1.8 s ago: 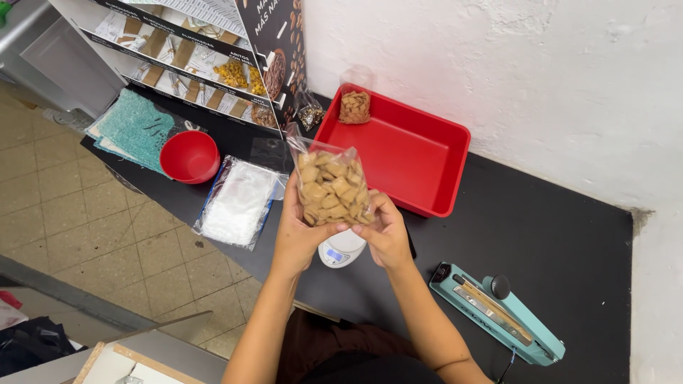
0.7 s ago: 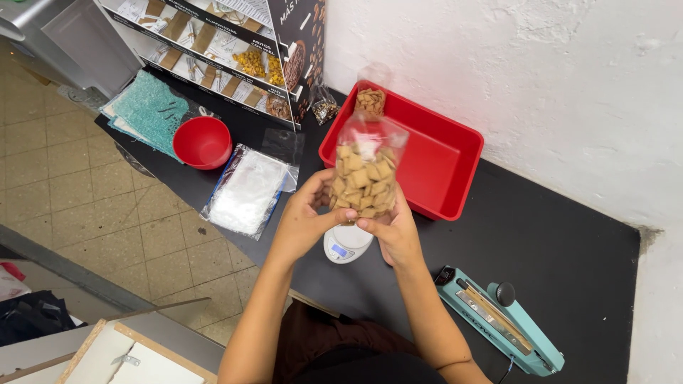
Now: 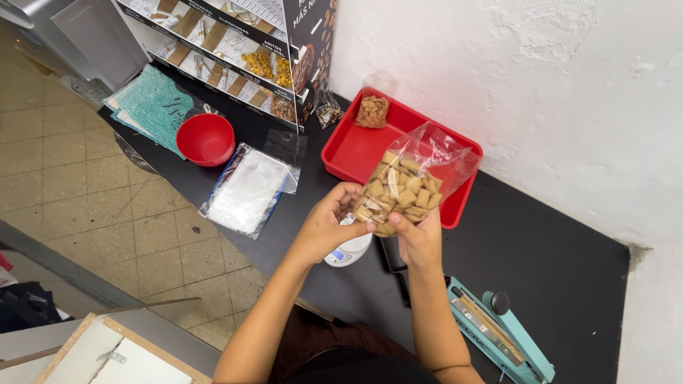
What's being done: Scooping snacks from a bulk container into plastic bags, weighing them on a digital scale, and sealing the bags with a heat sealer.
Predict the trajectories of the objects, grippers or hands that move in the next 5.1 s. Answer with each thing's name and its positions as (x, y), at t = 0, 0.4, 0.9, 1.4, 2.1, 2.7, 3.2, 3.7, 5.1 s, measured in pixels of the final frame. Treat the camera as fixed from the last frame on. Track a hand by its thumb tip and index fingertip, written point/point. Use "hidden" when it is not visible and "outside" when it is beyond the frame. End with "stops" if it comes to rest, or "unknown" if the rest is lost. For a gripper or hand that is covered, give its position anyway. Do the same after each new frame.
clear bag filled with square snacks: (406, 187) (413, 188) (414, 192) (408, 193) (408, 195) (409, 194) (405, 196) (386, 198) (366, 119)
left hand: (377, 231)/(370, 194) (369, 217)/(366, 188) (367, 215)/(366, 206) (373, 213)/(374, 188) (367, 215)/(372, 200) (378, 215)/(375, 191) (362, 198)/(368, 182) (375, 229)/(369, 189) (279, 232)/(281, 223)
right hand: (387, 211)/(416, 169) (395, 207)/(430, 170) (397, 209)/(434, 175) (388, 210)/(429, 176) (385, 206)/(439, 173) (385, 207)/(436, 175) (385, 206)/(434, 170) (382, 205)/(411, 176) (385, 101)/(383, 99)

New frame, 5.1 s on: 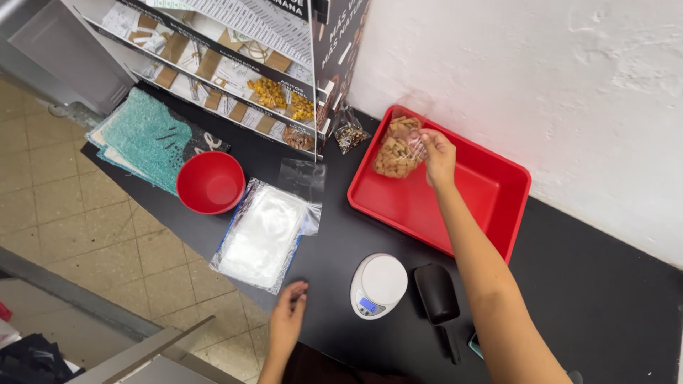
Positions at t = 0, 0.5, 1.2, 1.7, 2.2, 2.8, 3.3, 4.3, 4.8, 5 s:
empty clear plastic bag: (302, 181) (302, 181) (332, 245) outside outside outside outside outside outside outside
left hand: (303, 295)/(304, 282) (337, 256)/(331, 236) (333, 276)/(338, 269) outside outside outside outside outside outside outside
right hand: (423, 134)/(419, 131) (427, 129)/(432, 121) (434, 279)/(432, 270) outside/(332, 345) outside outside outside outside outside outside

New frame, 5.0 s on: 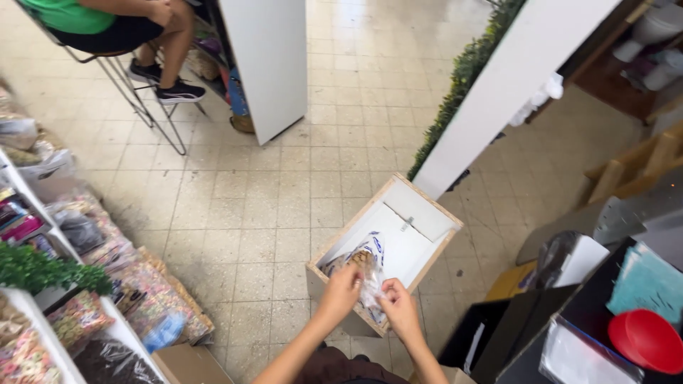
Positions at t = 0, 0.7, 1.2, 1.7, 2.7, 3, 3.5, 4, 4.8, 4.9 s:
empty clear plastic bag: (370, 288) (372, 288) (384, 271) (380, 281) (381, 294) (377, 296) (371, 287) (383, 282) (392, 284) (393, 285)
left hand: (358, 284)/(365, 280) (353, 275)/(359, 269) (367, 273)/(367, 262) (359, 279)/(365, 272) (361, 289)/(365, 283) (359, 289)/(364, 286) (357, 289)/(359, 285) (382, 302)/(386, 295) (386, 313)/(387, 312) (386, 313)/(385, 313)
right hand: (376, 298)/(379, 294) (387, 300)/(384, 295) (378, 297)/(373, 285) (377, 303)/(382, 284) (364, 316)/(365, 302) (374, 315)/(375, 301) (364, 305)/(366, 283) (394, 282)/(384, 275) (414, 278)/(386, 270) (415, 280)/(390, 261)

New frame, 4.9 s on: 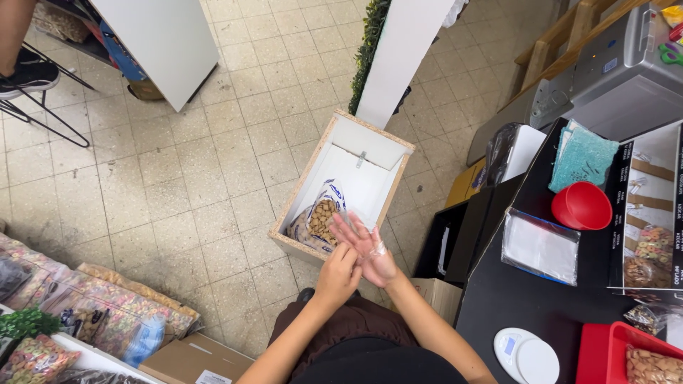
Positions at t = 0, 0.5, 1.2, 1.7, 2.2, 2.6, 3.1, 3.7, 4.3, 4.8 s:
empty clear plastic bag: (359, 236) (354, 235) (341, 244) (356, 243) (347, 252) (345, 248) (371, 242) (374, 238) (326, 235) (299, 258)
black plastic scoop: hidden hidden hidden hidden hidden hidden outside outside (543, 307) (349, 220)
left hand: (358, 263)/(357, 264) (345, 246)/(345, 235) (323, 251)/(325, 243) (347, 261)/(346, 248) (331, 244)/(334, 252) (330, 247)/(339, 244) (364, 239)/(366, 239) (371, 236)/(370, 231) (313, 244)/(322, 232) (285, 260)/(295, 238)
right hand: (379, 225)/(350, 213) (357, 229)/(356, 208) (341, 272)/(338, 245) (349, 266)/(342, 246) (358, 278)/(345, 274) (534, 278)/(529, 264) outside outside (505, 323)/(543, 338) (363, 241)/(368, 220)

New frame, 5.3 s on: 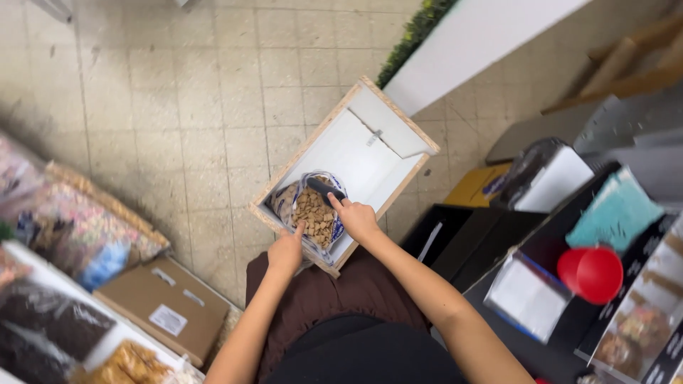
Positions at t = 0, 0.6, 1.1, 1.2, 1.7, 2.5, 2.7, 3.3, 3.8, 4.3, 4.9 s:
empty clear plastic bag: (306, 247) (278, 263) (273, 256) (273, 250) (273, 244) (270, 255) (272, 255) (264, 260) (277, 254) (307, 239) (307, 234)
black plastic scoop: (323, 190) (327, 202) (331, 203) (331, 206) (335, 206) (333, 212) (332, 216) (326, 219) (340, 216) (343, 217) (342, 221)
left hand: (292, 249)/(303, 225) (297, 236)/(299, 234) (295, 224)/(296, 223) (300, 219)/(301, 218) (303, 218)/(303, 219) (300, 228)/(301, 229) (299, 229)/(301, 231) (294, 231)/(297, 233) (302, 226)/(305, 224) (318, 211)/(312, 216) (305, 198)/(302, 202)
right hand: (345, 212)/(331, 196) (354, 207)/(334, 202) (350, 203)/(334, 195) (347, 199)/(334, 191) (349, 189)/(339, 186) (349, 194)/(343, 196) (350, 196)/(343, 198) (346, 202)/(339, 203) (369, 202)/(361, 201) (359, 232)/(365, 217) (357, 244)/(362, 227)

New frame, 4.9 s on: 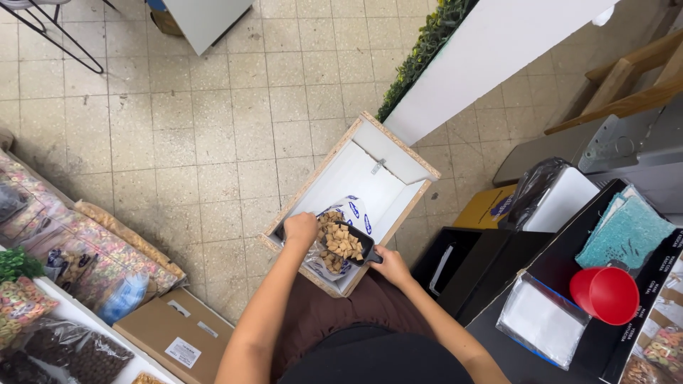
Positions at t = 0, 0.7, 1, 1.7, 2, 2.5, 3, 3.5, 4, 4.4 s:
empty clear plastic bag: (314, 256) (307, 252) (303, 252) (291, 266) (305, 261) (308, 263) (300, 259) (320, 232) (334, 230) (327, 250)
black plastic scoop: (347, 242) (344, 243) (340, 242) (341, 248) (341, 242) (345, 239) (346, 226) (373, 221) (379, 227) (357, 242)
left hand: (311, 221)/(309, 226) (304, 222)/(302, 227) (300, 222)/(296, 227) (285, 236)/(285, 244) (298, 230)/(293, 239) (298, 229)/(291, 237) (281, 250)/(275, 250) (309, 239)/(319, 235) (331, 236)/(333, 219) (324, 248)/(330, 224)
right hand: (362, 264)/(367, 248) (366, 258)/(366, 253) (364, 259)/(365, 253) (365, 260)/(364, 254) (365, 256)/(364, 249) (368, 255)/(369, 246) (371, 244)/(373, 235) (400, 242)/(402, 231) (403, 251)/(405, 243) (385, 258)/(384, 245)

